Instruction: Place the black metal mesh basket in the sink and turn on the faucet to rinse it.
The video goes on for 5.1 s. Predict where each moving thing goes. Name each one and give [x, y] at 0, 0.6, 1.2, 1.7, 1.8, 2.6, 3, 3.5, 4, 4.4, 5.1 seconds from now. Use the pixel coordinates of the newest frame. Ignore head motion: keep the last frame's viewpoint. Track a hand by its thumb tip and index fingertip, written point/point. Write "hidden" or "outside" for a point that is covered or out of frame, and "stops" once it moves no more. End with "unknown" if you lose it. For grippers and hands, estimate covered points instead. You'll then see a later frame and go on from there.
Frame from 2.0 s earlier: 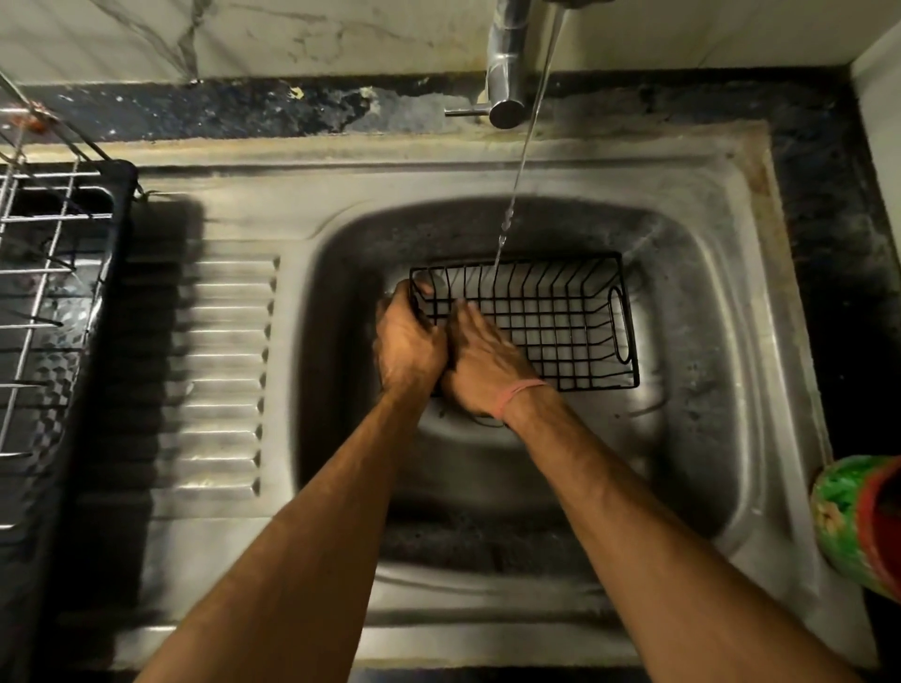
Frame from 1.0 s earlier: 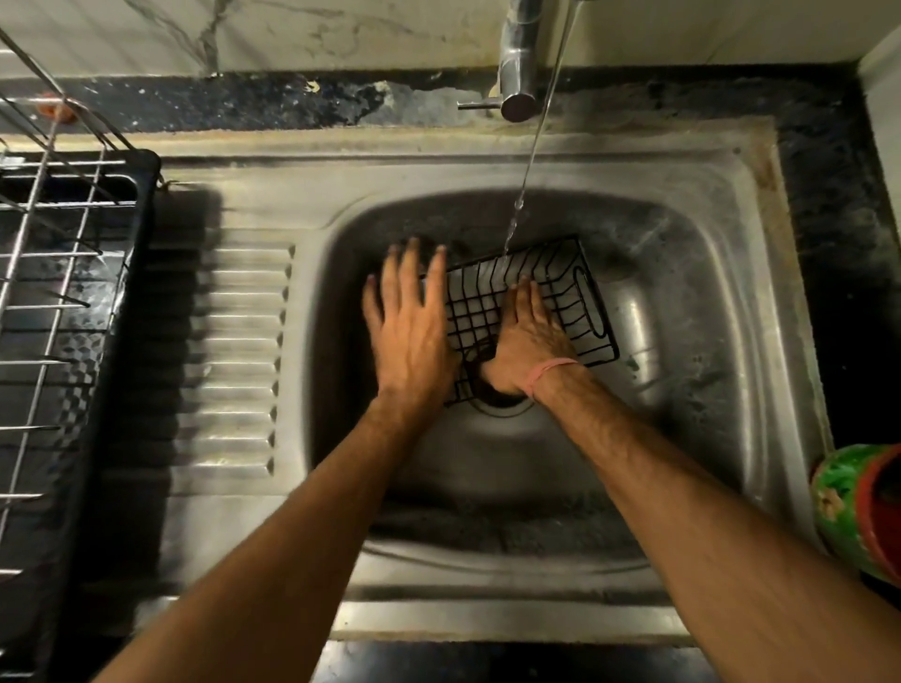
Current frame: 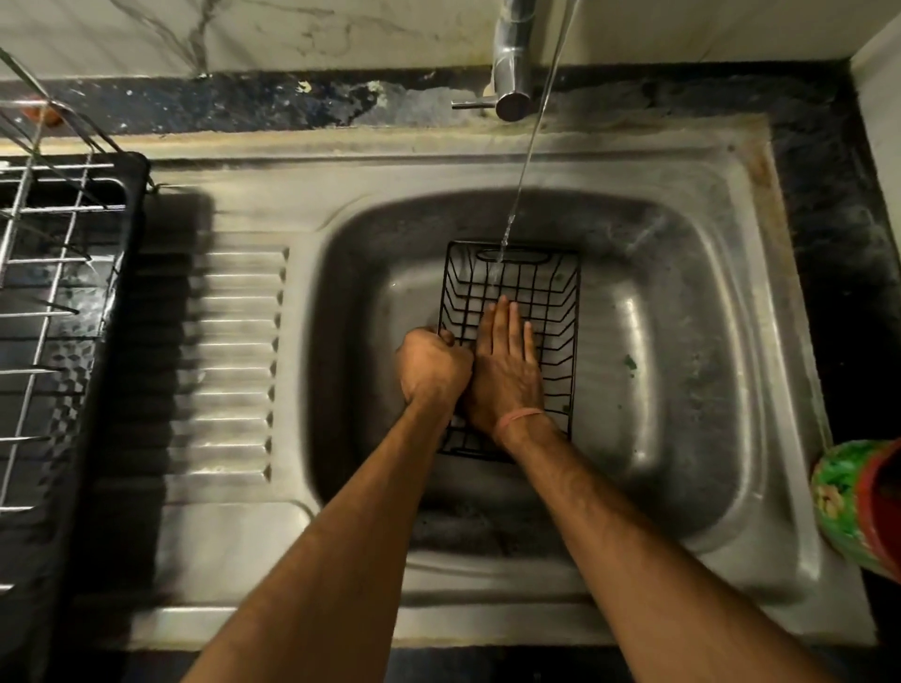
black wire mesh basket: [508, 349] [504, 341] [509, 342] [500, 344] [504, 343] [498, 352] [505, 350] [514, 313] [509, 302] [508, 304] [498, 309]
left hand: [455, 354]/[457, 350] [437, 299]/[461, 342] [442, 300]/[465, 335] [433, 307]/[457, 348] [433, 306]/[458, 345] [434, 324]/[392, 270] [435, 315]/[414, 306] [448, 322]/[421, 323] [415, 329]/[414, 331] [414, 335]/[413, 331] [413, 357]/[413, 352]
right hand: [448, 369]/[493, 304] [480, 331]/[496, 281] [447, 373]/[448, 302] [476, 355]/[494, 298] [476, 333]/[512, 286] [477, 375]/[456, 305] [467, 346]/[456, 290] [479, 335]/[516, 290] [457, 339]/[461, 289] [475, 326]/[515, 277] [455, 344]/[483, 293]

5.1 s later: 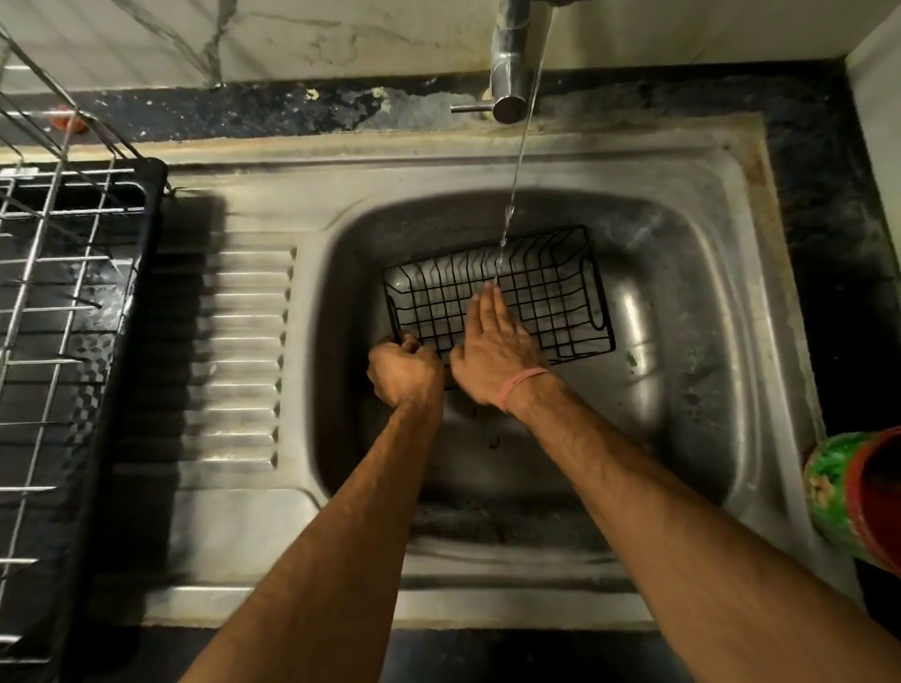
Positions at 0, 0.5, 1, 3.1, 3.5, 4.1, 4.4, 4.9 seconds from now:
black wire mesh basket: [500, 307] [497, 307] [493, 311] hidden hidden [536, 325] [506, 340] [489, 332]
right hand: [457, 341]/[485, 292] [448, 347]/[483, 293] [460, 354]/[472, 309] [452, 306]/[488, 278] [462, 290]/[483, 279] [494, 333]/[484, 349] [502, 389]/[507, 347] [500, 373]/[493, 309]

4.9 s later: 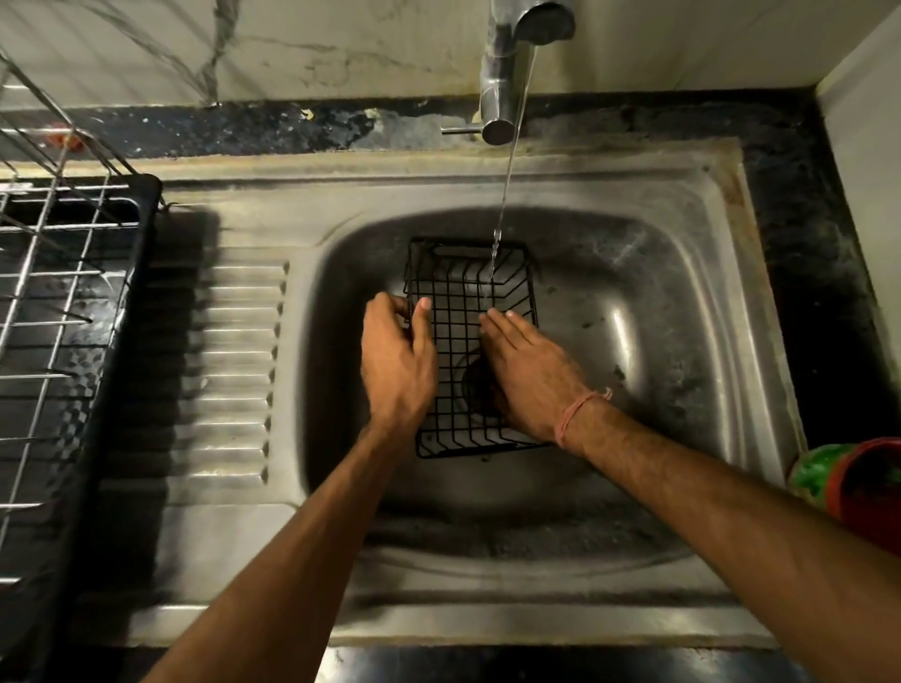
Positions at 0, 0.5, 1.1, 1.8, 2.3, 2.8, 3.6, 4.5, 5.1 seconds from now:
black wire mesh basket: [479, 346] [480, 343] [473, 338] [474, 336] [468, 336] [467, 336] [494, 358] [502, 376] [505, 377]
left hand: [422, 299]/[414, 315] [480, 322]/[444, 306] [473, 317]/[431, 290] [470, 319]/[440, 288] [459, 317]/[435, 289] [451, 316]/[430, 293] [439, 325]/[449, 331] [453, 356]/[432, 320] [452, 352]/[432, 319]
right hand: [490, 386]/[484, 323] [497, 382]/[477, 323] [479, 333]/[479, 282] [505, 348]/[488, 294] [506, 356]/[497, 299] [497, 426]/[488, 368] [491, 375]/[492, 320] [478, 359]/[485, 310] [470, 356]/[489, 309]

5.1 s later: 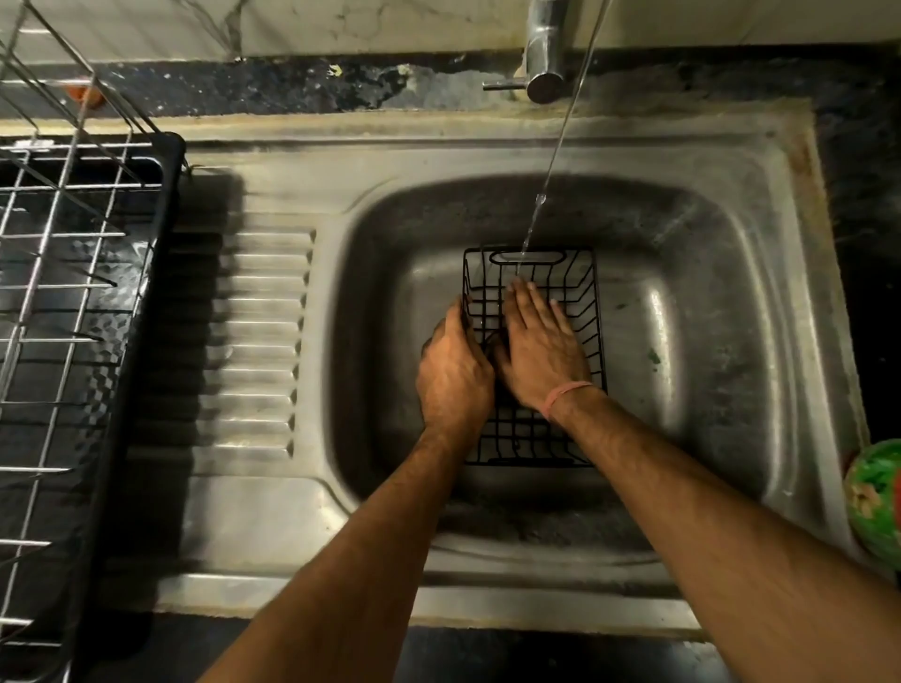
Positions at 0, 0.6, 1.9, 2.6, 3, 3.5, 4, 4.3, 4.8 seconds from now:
black wire mesh basket: [535, 356] [543, 357] [553, 321] [503, 316] [477, 350] [474, 339] [493, 311] [494, 280] [505, 297]
left hand: [481, 329]/[461, 294] [489, 339]/[467, 301] [461, 329]/[450, 306] [407, 286]/[406, 262] [416, 341]/[388, 312] [397, 286]/[388, 298] [431, 226]/[401, 248] [443, 163]/[397, 217] [432, 206]/[406, 199]
right hand: [499, 335]/[519, 286] [511, 340]/[531, 290] [511, 345]/[508, 310] [549, 343]/[541, 315] [508, 345]/[496, 300] [519, 329]/[516, 279] [544, 330]/[567, 380] [494, 362]/[500, 356] [533, 271]/[536, 290]

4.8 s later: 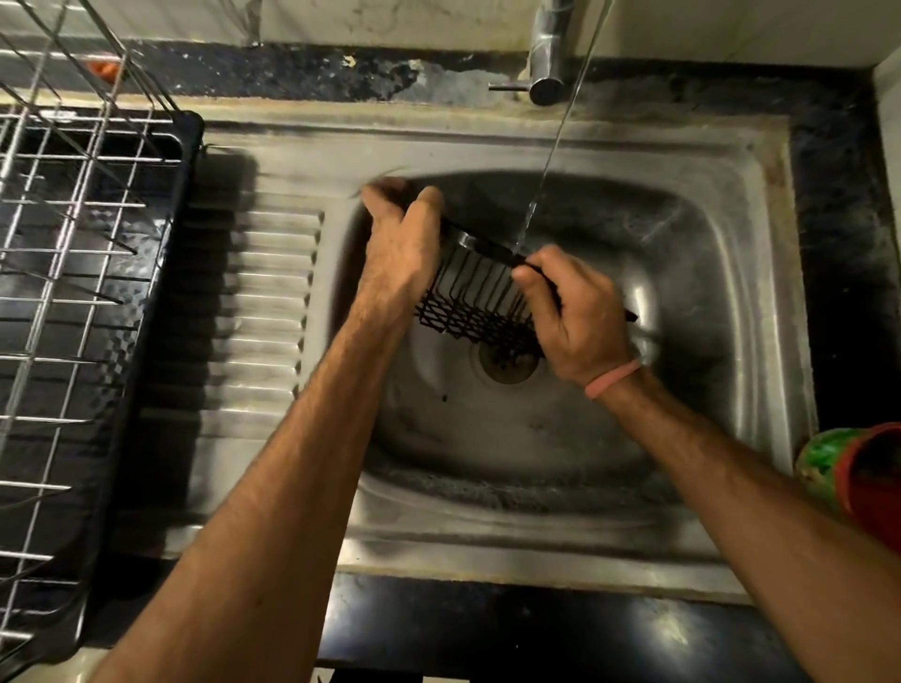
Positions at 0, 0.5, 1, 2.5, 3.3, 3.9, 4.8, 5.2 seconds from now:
black wire mesh basket: [500, 284] [532, 269] [514, 261] [511, 265] [511, 263] [520, 267] [508, 267] [526, 267]
left hand: [436, 196]/[411, 188] [451, 194]/[448, 243] [503, 183]/[483, 223] [501, 183]/[478, 237] [500, 183]/[478, 238] [500, 182]/[476, 235] [466, 194]/[444, 243] [445, 182]/[457, 227]
right hand: [526, 260]/[529, 279] [480, 219]/[493, 224] [521, 242]/[542, 192] [513, 264]/[544, 202] [500, 269]/[522, 209] [560, 251]/[602, 197] [565, 255]/[606, 199] [551, 260]/[573, 199]

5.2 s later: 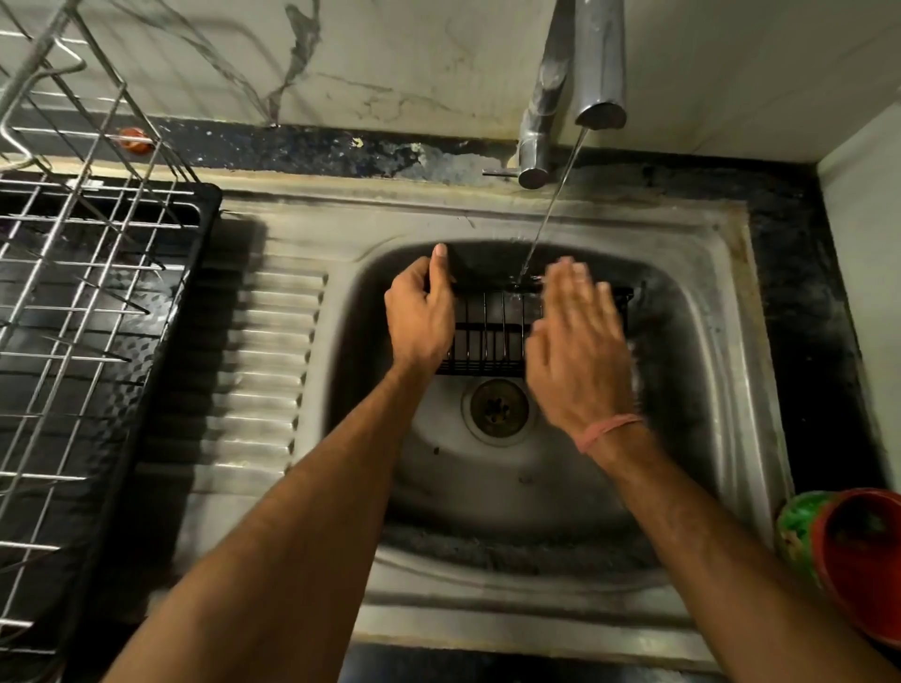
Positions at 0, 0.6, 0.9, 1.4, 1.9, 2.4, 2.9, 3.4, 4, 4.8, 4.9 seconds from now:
black wire mesh basket: [515, 328] [549, 336] [545, 334] [545, 331] [528, 329] [487, 331] [497, 333] [499, 333] [490, 325] [517, 320] [521, 318]
left hand: [441, 250]/[452, 289] [424, 250]/[462, 275] [410, 268]/[437, 269] [403, 262]/[432, 280] [401, 255]/[423, 295] [460, 264]/[438, 310] [458, 258]/[439, 308] [458, 258]/[440, 311] [459, 241]/[438, 285] [448, 232]/[464, 266] [429, 241]/[459, 271]
right hand: [539, 323]/[558, 269] [479, 341]/[503, 282] [543, 325]/[575, 273] [462, 361]/[484, 298] [467, 362]/[482, 299] [512, 340]/[519, 277] [493, 338]/[505, 280] [520, 336]/[543, 278] [527, 325]/[554, 269] [533, 300]/[570, 258] [533, 296]/[576, 258]

